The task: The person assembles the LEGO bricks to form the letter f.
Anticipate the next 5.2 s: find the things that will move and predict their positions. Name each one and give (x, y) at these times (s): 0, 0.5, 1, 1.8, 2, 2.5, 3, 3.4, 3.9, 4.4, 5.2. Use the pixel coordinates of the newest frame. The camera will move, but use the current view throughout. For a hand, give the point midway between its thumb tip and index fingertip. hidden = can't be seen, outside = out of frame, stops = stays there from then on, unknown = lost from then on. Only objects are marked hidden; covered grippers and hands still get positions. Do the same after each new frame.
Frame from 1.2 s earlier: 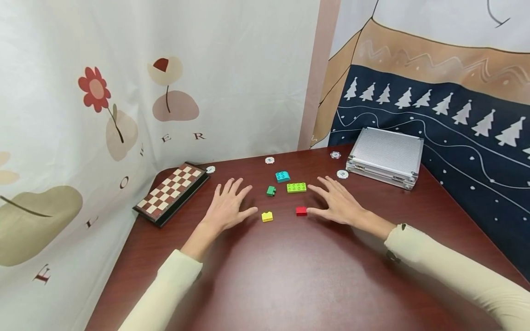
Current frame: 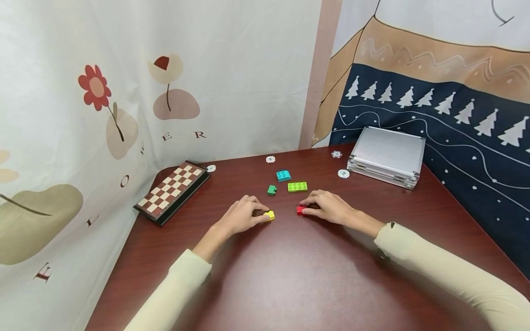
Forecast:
red LEGO brick: (301, 210) (302, 211) (303, 210) (304, 211) (304, 211) (303, 212) (302, 211) (300, 209) (294, 207) (285, 206) (278, 209)
left hand: (262, 216) (262, 220) (266, 224) (265, 224) (267, 225) (272, 221) stops
right hand: (294, 209) (295, 212) (294, 212) (294, 214) (295, 213) (293, 213) (292, 212) (290, 211) (285, 209) (276, 210) (269, 214)

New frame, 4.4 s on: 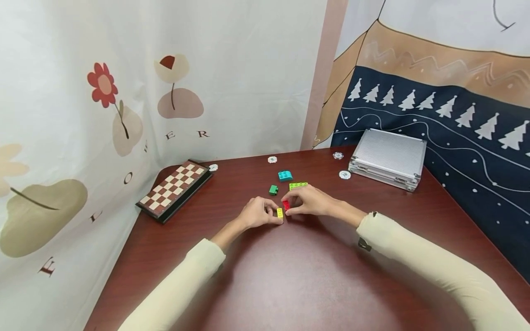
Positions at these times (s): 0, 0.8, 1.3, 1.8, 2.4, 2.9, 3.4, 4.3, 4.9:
right hand: (277, 209) (270, 213) (270, 212) (270, 213) (271, 214) (271, 215) (277, 199) (289, 189) (289, 189)

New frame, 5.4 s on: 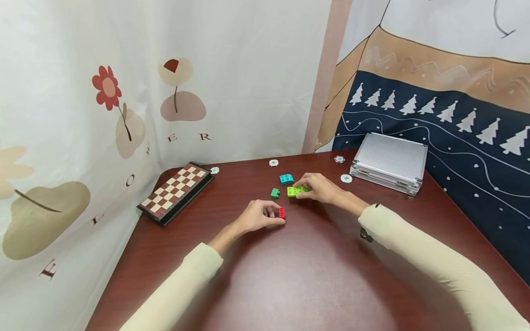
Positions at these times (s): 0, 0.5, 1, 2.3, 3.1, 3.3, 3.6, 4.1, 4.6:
long lime green LEGO brick: (296, 191) (291, 198) (287, 207) (284, 211) stops
right hand: (288, 193) (282, 200) (278, 210) (274, 213) (274, 212) (275, 203) (276, 193) (270, 194) (267, 196)

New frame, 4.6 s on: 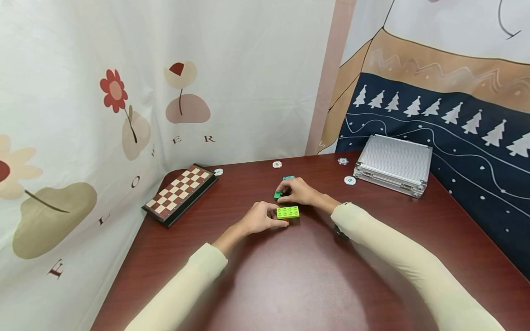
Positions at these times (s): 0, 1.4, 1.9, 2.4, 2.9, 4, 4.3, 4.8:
small dark green LEGO brick: (278, 196) (304, 201) (303, 195) (296, 199) (288, 206) (286, 209) stops
right hand: (270, 198) (296, 201) (292, 197) (285, 203) (278, 209) (275, 212) stops

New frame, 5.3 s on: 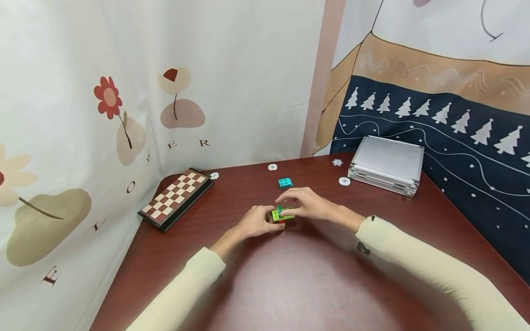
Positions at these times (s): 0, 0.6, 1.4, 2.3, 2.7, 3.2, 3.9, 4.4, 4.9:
turquoise LEGO brick: (285, 183) (285, 183) (285, 183) (284, 183) (286, 186) (285, 186) (284, 192) (286, 197) (285, 201)
right hand: (273, 210) (280, 197) (285, 181) (278, 183) (280, 186) (279, 187) (278, 193) (279, 199) (278, 204)

